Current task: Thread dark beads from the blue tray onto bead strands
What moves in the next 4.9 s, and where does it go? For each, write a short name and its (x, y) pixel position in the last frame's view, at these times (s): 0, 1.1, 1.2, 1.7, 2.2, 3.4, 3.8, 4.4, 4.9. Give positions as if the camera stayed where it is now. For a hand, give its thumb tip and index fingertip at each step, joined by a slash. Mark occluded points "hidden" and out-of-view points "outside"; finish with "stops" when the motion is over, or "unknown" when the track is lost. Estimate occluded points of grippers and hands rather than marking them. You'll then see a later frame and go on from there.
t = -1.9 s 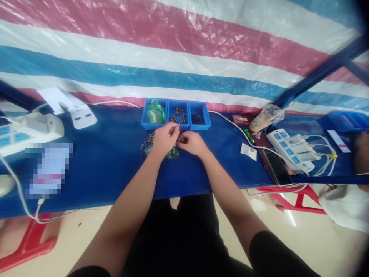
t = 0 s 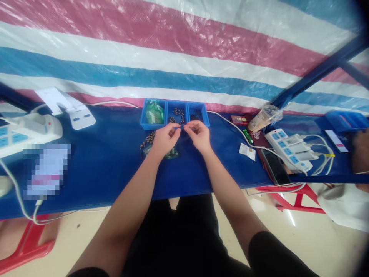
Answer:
right hand: (185, 127)/(188, 125) (183, 129)/(183, 126) (183, 128)/(183, 125) (183, 127)/(183, 129) (184, 127)/(184, 127) (183, 128)/(183, 132) (183, 128)/(183, 128) stops

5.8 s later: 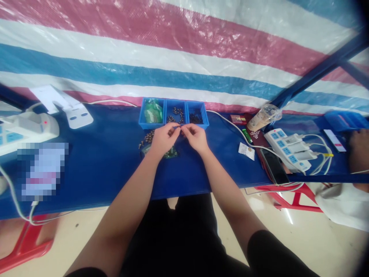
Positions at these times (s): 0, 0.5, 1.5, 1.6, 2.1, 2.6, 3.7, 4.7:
right hand: (182, 127)/(181, 130) (196, 120)/(194, 122) (185, 150)/(178, 148) (185, 149)/(179, 149) (185, 140)/(181, 140) (187, 129)/(184, 128) stops

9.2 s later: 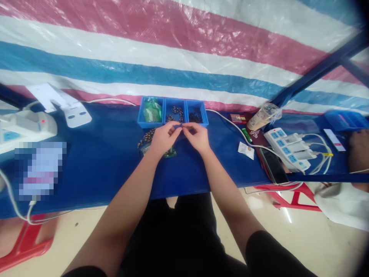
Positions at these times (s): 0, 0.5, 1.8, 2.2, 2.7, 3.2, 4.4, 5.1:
right hand: (184, 128)/(182, 126) (184, 128)/(182, 126) (183, 129)/(181, 127) (183, 129)/(181, 127) (184, 130)/(181, 127) (183, 128)/(181, 126) (199, 118)/(199, 116) (191, 123)/(189, 121)

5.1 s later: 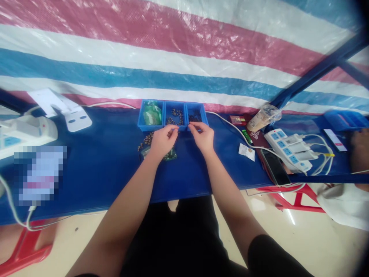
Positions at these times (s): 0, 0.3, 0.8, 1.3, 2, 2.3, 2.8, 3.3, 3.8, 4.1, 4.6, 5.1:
left hand: (176, 131)/(179, 129) (177, 131)/(179, 129) (177, 131)/(179, 129) (176, 131)/(179, 129) (170, 130)/(172, 128) (169, 131)/(171, 129) (177, 136)/(179, 133) (178, 137)/(180, 136) (180, 138)/(180, 136) (180, 138)/(180, 135) (178, 136)/(179, 133) (180, 137)/(181, 136)
right hand: (190, 125)/(189, 124) (190, 125)/(190, 124) (196, 121)/(194, 121) (197, 121)/(195, 120) (179, 143)/(177, 140) (181, 141)/(178, 141) (185, 135)/(183, 135) stops

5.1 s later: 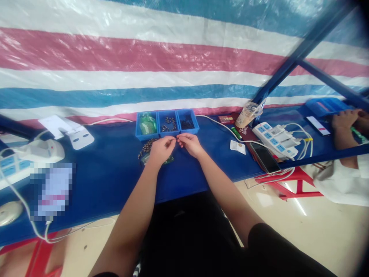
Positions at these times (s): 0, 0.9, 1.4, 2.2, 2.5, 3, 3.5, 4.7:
right hand: (179, 138)/(178, 137) (179, 138)/(178, 137) (179, 137)/(178, 137) (178, 139)/(176, 137) (176, 141)/(176, 138) (177, 140)/(176, 137) (175, 141)/(176, 136) (187, 133)/(185, 132)

